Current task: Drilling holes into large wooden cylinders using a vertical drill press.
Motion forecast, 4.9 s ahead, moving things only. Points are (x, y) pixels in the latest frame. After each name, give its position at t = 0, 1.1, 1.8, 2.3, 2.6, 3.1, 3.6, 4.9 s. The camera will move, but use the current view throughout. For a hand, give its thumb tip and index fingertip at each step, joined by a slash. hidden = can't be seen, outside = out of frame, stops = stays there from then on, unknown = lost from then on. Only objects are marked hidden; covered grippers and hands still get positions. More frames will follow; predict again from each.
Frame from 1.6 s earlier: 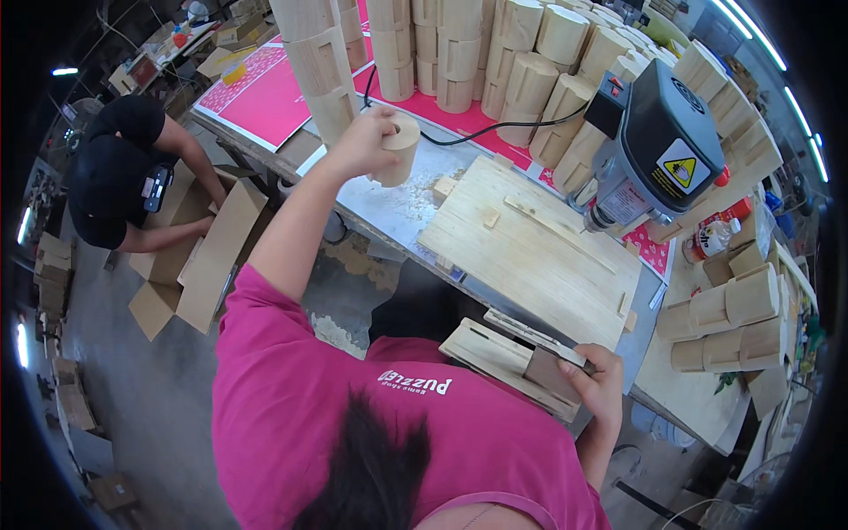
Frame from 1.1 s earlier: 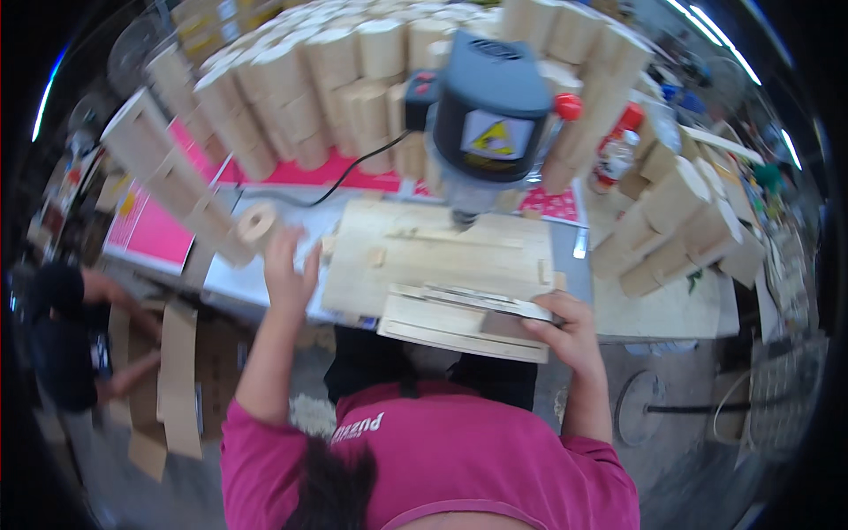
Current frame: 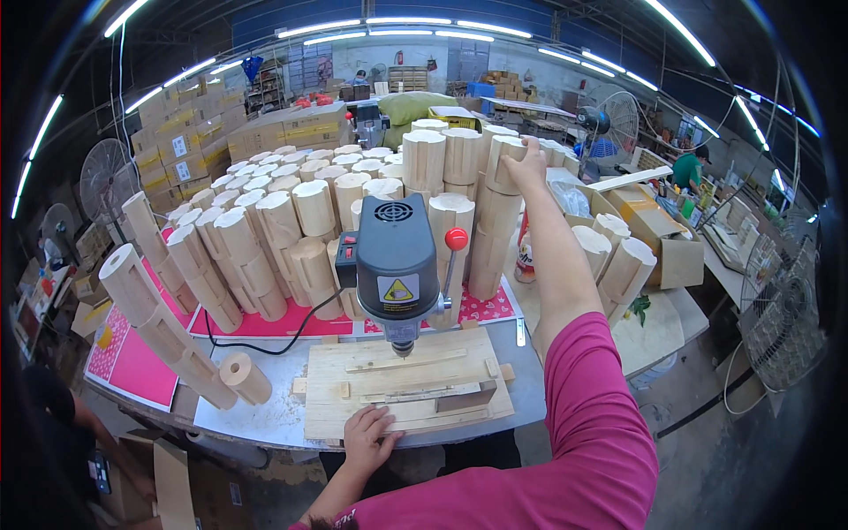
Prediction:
wooden drilling jig: (435, 401) (442, 399) (446, 413) (450, 389) (447, 364) (438, 367) (438, 368) (443, 372)
grooved wooden cylinder: (506, 164) (349, 404) (379, 421) (411, 393) (410, 368) (398, 373) stops
left hand: (399, 433)/(391, 419) (321, 390)/(306, 372) (351, 402)/(338, 390) (404, 409)/(370, 371) (404, 391)/(368, 355) (398, 395)/(359, 358) (378, 398)/(352, 371) (378, 406)/(369, 382)
right hand: (500, 158)/(524, 140) (468, 388)/(475, 363) (476, 404)/(477, 394) (465, 385)/(468, 370) (461, 361)/(466, 347) (447, 365)/(452, 349) (447, 366)/(455, 343) (457, 207)/(453, 214)

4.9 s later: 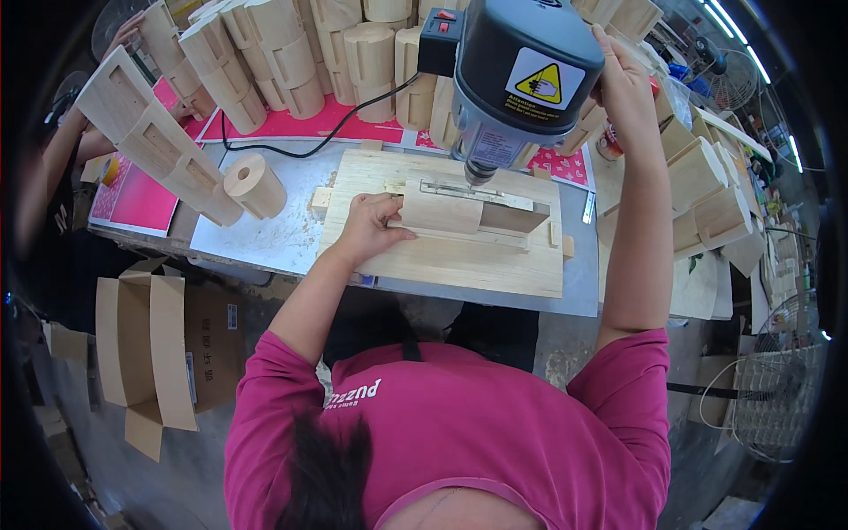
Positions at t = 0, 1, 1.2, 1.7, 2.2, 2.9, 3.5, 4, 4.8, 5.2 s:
wooden drilling jig: (490, 219) (490, 216) (514, 220) (512, 222) (468, 216) (498, 226) (484, 287) (488, 271) (496, 265) (503, 229)
grooved wooden cylinder: (443, 209) (438, 210) (468, 212) (467, 213) (446, 212) (451, 220) (361, 244) (387, 246) (445, 257) (458, 222)
drill press lever with red knob: (607, 69) (605, 180) (608, 70) (585, 222) (556, 225) (605, 67) stops
left hand: (409, 241)/(405, 209) (409, 243)/(412, 211) (430, 243)/(430, 211) (435, 240)/(432, 221) (422, 245)/(420, 224) (433, 248)/(429, 225) (319, 211)/(331, 220) (353, 211)/(364, 222) (413, 224)/(419, 247) (429, 257)/(423, 216)
right hand: (603, 35)/(586, 43) (579, 157)/(580, 154) (595, 38)/(593, 54) (567, 198)/(565, 194) (518, 209)/(531, 200) (517, 232)/(521, 213) (540, 292)/(544, 272) (538, 280)/(542, 257) (517, 273)/(521, 252) (524, 235)/(533, 216)

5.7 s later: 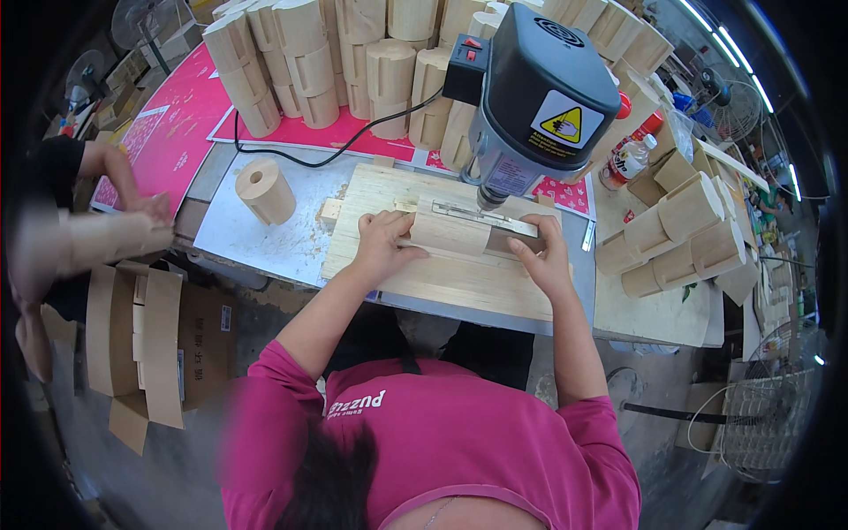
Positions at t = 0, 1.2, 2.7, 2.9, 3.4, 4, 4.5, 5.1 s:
wooden drilling jig: (497, 235) (495, 239) (519, 236) (521, 237) (523, 253) (481, 340) (485, 309) (509, 258)
grooved wooden cylinder: (450, 228) (451, 230) (488, 223) (491, 223) (486, 236) (356, 266) (421, 292) (468, 244)
drill press lever with red knob: (621, 106) (556, 255) (627, 196) (642, 120) (633, 113) (621, 104) stops
left hand: (422, 256)/(419, 218) (423, 258)/(423, 226) (463, 258)/(457, 227) (465, 258)/(458, 228) (461, 263)/(453, 240) (323, 222)/(330, 245) (392, 258)/(391, 277) (440, 280)/(435, 230)
right hand: (514, 242)/(525, 219) (542, 241)/(540, 235) (632, 170)/(622, 166) (636, 87)/(635, 79) (549, 259)/(554, 239) (529, 328)/(533, 316) (544, 315)/(547, 299) (531, 264)/(546, 248)

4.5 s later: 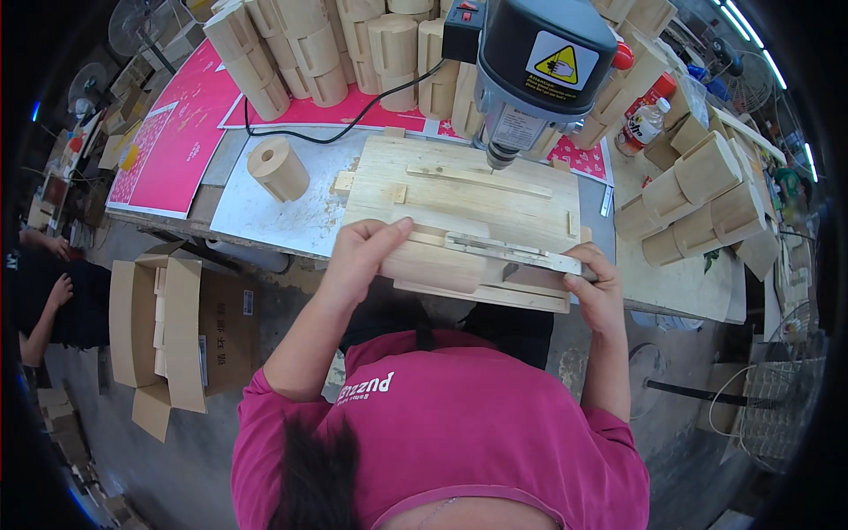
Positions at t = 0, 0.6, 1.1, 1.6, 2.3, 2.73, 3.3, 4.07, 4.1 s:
wooden drilling jig: (501, 273) (524, 222) (505, 200) (507, 206) (506, 204) (534, 212) (518, 193) (543, 199) (543, 201)
grooved wooden cylinder: (433, 256) (481, 209) (462, 192) (462, 194) (460, 193) (492, 198) (483, 188) (501, 187) (501, 189)
drill press lever with red knob: (621, 56) (621, 56) (621, 56) (629, 63) (569, 210) (630, 67) (554, 197) hidden hidden
left hand: (402, 222)/(402, 243) (456, 247)/(447, 196) (436, 225)/(433, 192) (434, 225)/(421, 201) (435, 225)/(431, 193) (464, 229)/(460, 194) (461, 222)/(450, 196) (491, 220)/(476, 189) (488, 221)/(473, 189)
right hand: (562, 278)/(563, 261) (547, 228)/(562, 211) (530, 208)/(542, 182) (611, 38)/(603, 42) (555, 192)/(553, 185) (613, 33)/(614, 49) (546, 191)/(544, 180) (583, 152)/(580, 133) (578, 170)/(574, 151)

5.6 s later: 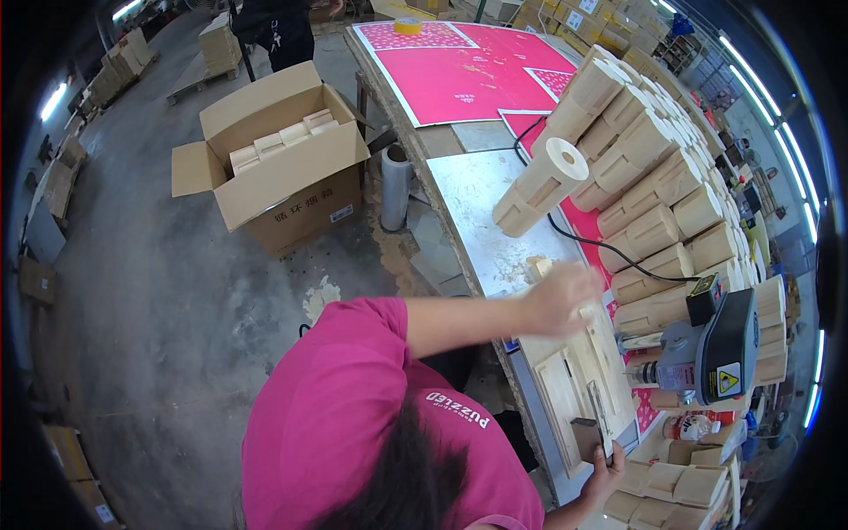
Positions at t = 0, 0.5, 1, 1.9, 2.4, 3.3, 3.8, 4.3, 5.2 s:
grooved wooden cylinder: hidden (764, 310) (764, 310) (764, 310) (764, 310) (784, 303) (687, 456) (579, 352) (556, 356)
left hand: (588, 319)/(594, 298) (542, 397)/(552, 395) (543, 393)/(552, 391) (540, 382)/(550, 377) (552, 371)/(557, 364) (555, 367)/(558, 363) (608, 427)/(652, 364) (600, 335)/(602, 289) (575, 336)/(575, 319)
right hand: (597, 449)/(606, 443) (602, 446)/(619, 439) (706, 495)/(717, 503) (696, 483)/(712, 493) (736, 463)/(746, 475) (779, 298)/(801, 291) (675, 507)/(734, 467) (617, 440)/(649, 425) (596, 432)/(603, 425)

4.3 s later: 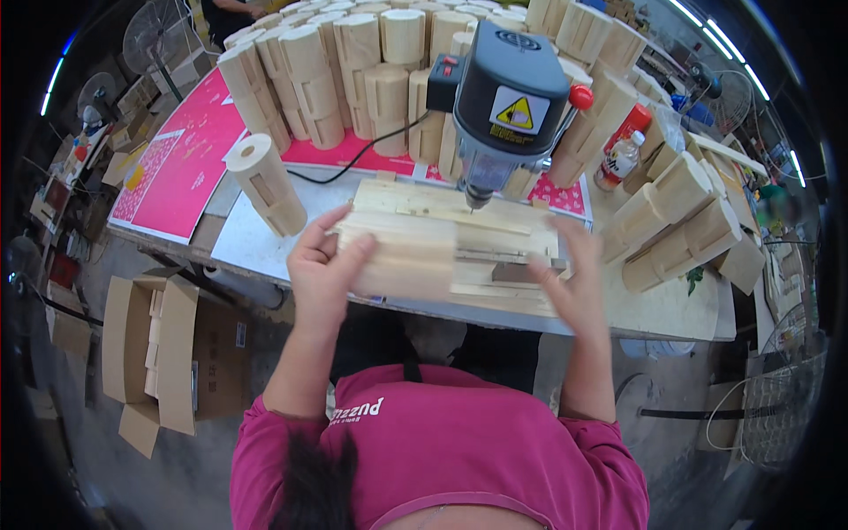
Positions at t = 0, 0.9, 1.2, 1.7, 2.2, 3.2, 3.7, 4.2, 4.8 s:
wooden drilling jig: (493, 272) (489, 273) (500, 267) (502, 241) (492, 241) (490, 243) (484, 250) (511, 248) (495, 249)
grooved wooden cylinder: (398, 257) (424, 263) (463, 258) (464, 235) (451, 234) (450, 234) (443, 240) (472, 239) (467, 244)
drill press lever with red knob: (580, 97) (580, 97) (580, 97) (580, 97) (580, 97) (575, 220) (558, 244) (593, 108) (538, 246)
left hand: (374, 236)/(349, 202) (409, 238)/(402, 224) (442, 276)/(420, 230) (447, 268)/(430, 216) (427, 263)/(421, 230) (424, 260)/(422, 232) (423, 266)/(420, 242) (447, 263)/(440, 231) (445, 264)/(440, 245)
right hand: (528, 269)/(546, 223) (527, 271)/(527, 259) (527, 273)/(539, 248) (530, 250)/(551, 233) (520, 251)/(542, 227) (561, 207)/(558, 210) (542, 225)/(541, 226) (580, 91)/(574, 102) (520, 238)/(521, 232)

